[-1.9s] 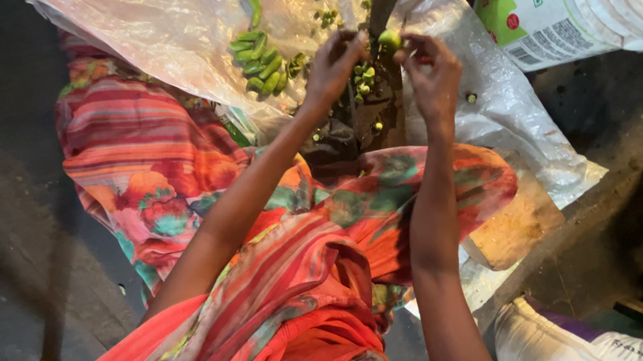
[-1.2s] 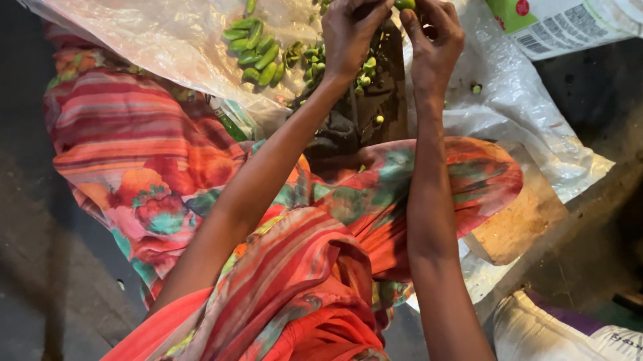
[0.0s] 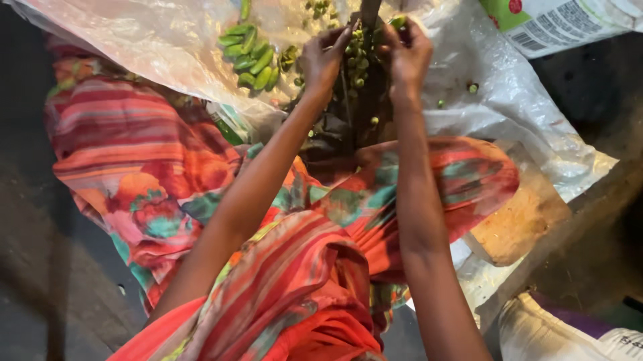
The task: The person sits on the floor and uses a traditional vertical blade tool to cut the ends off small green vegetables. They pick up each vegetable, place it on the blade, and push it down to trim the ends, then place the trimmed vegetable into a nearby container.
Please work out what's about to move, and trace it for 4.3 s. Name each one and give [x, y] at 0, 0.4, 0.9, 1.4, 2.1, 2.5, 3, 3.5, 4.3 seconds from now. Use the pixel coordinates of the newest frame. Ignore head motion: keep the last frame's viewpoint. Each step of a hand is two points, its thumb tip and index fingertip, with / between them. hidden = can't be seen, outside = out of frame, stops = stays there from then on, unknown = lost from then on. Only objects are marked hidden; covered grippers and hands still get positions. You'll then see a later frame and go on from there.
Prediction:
small green ivy gourd: [397, 23] [378, 23] [380, 20] [377, 29] [373, 39] [373, 33] [375, 27] [368, 22] hidden
left hand: [350, 23]/[345, 18] [365, 32]/[364, 24] [370, 25]/[369, 12] [367, 24]/[361, 29] [365, 29]/[361, 19] [362, 20]/[363, 21] [369, 18]/[364, 10] [362, 16]/[356, 11] [356, 3]/[359, 0]
right hand: [387, 22]/[393, 13] [373, 41]/[379, 9] [384, 28]/[387, 8] [398, 26]/[403, 28] [380, 28]/[375, 20] [383, 15]/[376, 20] [384, 12]/[375, 7] [375, 7]/[368, 8] [375, 25]/[367, 19]

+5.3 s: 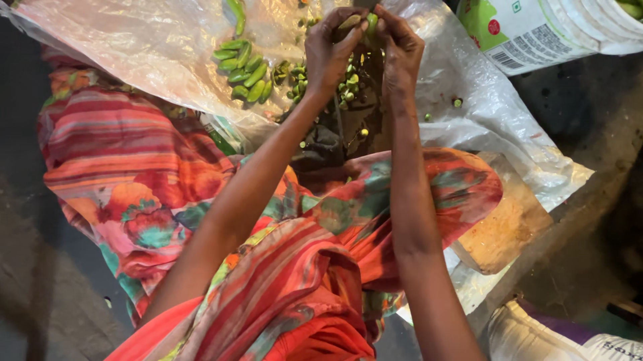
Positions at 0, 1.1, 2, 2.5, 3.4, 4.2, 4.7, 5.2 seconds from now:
small green ivy gourd: [370, 27] [375, 55] [369, 58] [381, 72] [372, 18] [371, 26] [373, 30] [374, 34]
left hand: [362, 27]/[360, 17] [371, 54]/[372, 43] [365, 65]/[358, 34] [354, 51]/[354, 44] [364, 23]/[363, 16] [363, 22]/[365, 14] [357, 25]/[354, 24] [355, 29]/[356, 24]
right hand: [379, 27]/[379, 10] [397, 42]/[381, 41] [375, 55]/[379, 44] [361, 80]/[375, 55] [378, 21]/[376, 7] [379, 21]/[376, 10] [371, 22]/[369, 19] [374, 30]/[372, 27]

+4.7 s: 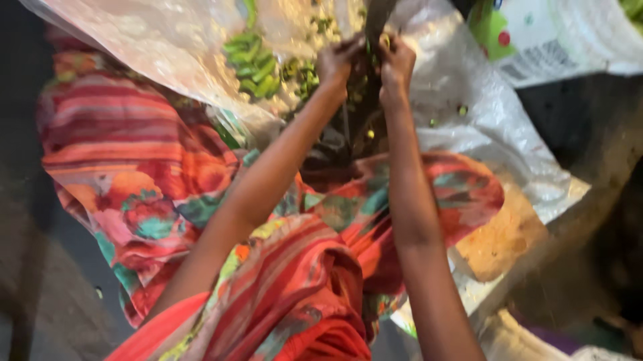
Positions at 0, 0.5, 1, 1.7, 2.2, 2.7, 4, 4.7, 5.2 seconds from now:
small green ivy gourd: [380, 43] [381, 47] [379, 47] [382, 44] [384, 41] [401, 66] hidden hidden hidden
small green ivy gourd: hidden hidden hidden hidden hidden hidden [250, 63] [360, 113] [430, 82]
left hand: [364, 38]/[361, 37] [363, 42]/[364, 37] [362, 39]/[360, 30] [363, 33]/[365, 26] [364, 39]/[359, 28] [357, 44]/[355, 35] [262, 73]/[256, 58] [349, 109]/[349, 105] [338, 131]/[336, 118]
right hand: [379, 35]/[376, 32] [381, 43]/[379, 40] [376, 47]/[375, 37] [380, 45]/[374, 42] [378, 41]/[383, 27] [401, 53]/[405, 49] [508, 62]/[507, 50] [363, 125]/[369, 106] [438, 81]/[436, 59]

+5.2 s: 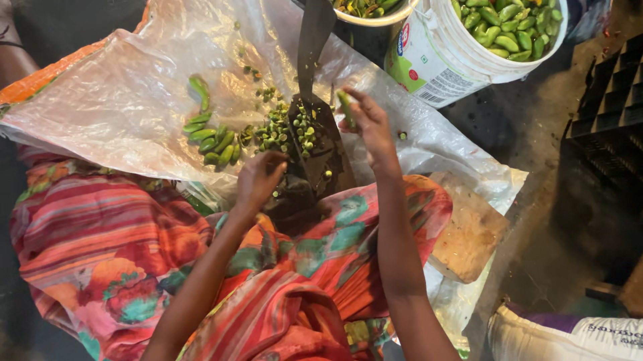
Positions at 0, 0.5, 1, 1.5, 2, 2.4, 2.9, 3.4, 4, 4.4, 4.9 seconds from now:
long green ivy gourd: hidden hidden hidden hidden hidden hidden hidden [341, 138] [325, 136] [312, 132] [316, 84]
left hand: [285, 167]/[282, 157] [264, 209]/[254, 189] [262, 190]/[252, 170] [264, 188]/[255, 168] [264, 189]/[254, 169] [258, 188]/[248, 170] [256, 196]/[248, 177] [294, 163]/[283, 141] [305, 139]/[309, 133] [299, 132]/[302, 128] [302, 82]/[302, 76]
right hand: [352, 106]/[346, 90] [449, 60]/[455, 45] [465, 26]/[473, 41] [476, 25]/[479, 42] [476, 31]/[477, 45] [486, 60]/[484, 63] [531, 54]/[532, 44] [372, 117]/[361, 126] [350, 115]/[341, 126] [318, 139]/[320, 125] [323, 88]/[318, 80]

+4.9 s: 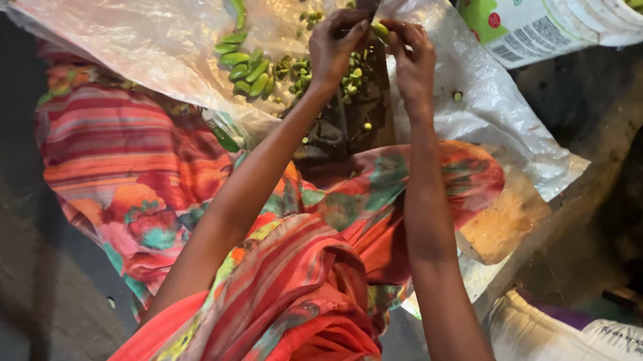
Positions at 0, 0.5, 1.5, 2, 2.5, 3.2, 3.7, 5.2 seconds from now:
long green ivy gourd: [380, 31] [373, 26] [395, 32] [393, 59] [394, 57] [370, 53] [376, 41] [367, 41]
left hand: [363, 25]/[364, 18] [360, 26]/[361, 20] [361, 42]/[361, 38] [318, 79]/[319, 54] [314, 129]/[311, 89] [360, 54]/[358, 42] [368, 37]/[366, 24] [347, 39]/[353, 37]
right hand: [387, 38]/[384, 26] [377, 34]/[378, 21] [382, 39]/[392, 31] [397, 57]/[401, 51] [399, 52]/[403, 46] [374, 56]/[374, 38] [379, 43]/[382, 26] [370, 51]/[373, 35]

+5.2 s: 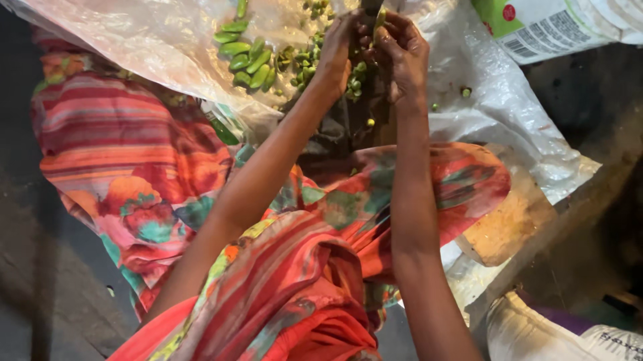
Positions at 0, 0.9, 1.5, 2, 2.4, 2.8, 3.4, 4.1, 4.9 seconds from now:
long green ivy gourd: [377, 25] [367, 36] [364, 19] [365, 22] [367, 42] [355, 54] [381, 30] hidden hidden
left hand: [357, 21]/[362, 20] [361, 27]/[361, 23] [357, 14]/[358, 7] [360, 6]/[361, 4] [375, 40]/[372, 31] [332, 34]/[361, 34] [372, 28]/[373, 18] [363, 21]/[363, 19] [358, 27]/[354, 23]
right hand: [380, 36]/[384, 18] [377, 27]/[374, 19] [395, 19]/[379, 21] [385, 42]/[385, 28] [417, 39]/[404, 43] [369, 57]/[369, 55] [381, 38]/[386, 19] [390, 22]/[385, 19] [373, 29]/[370, 25]

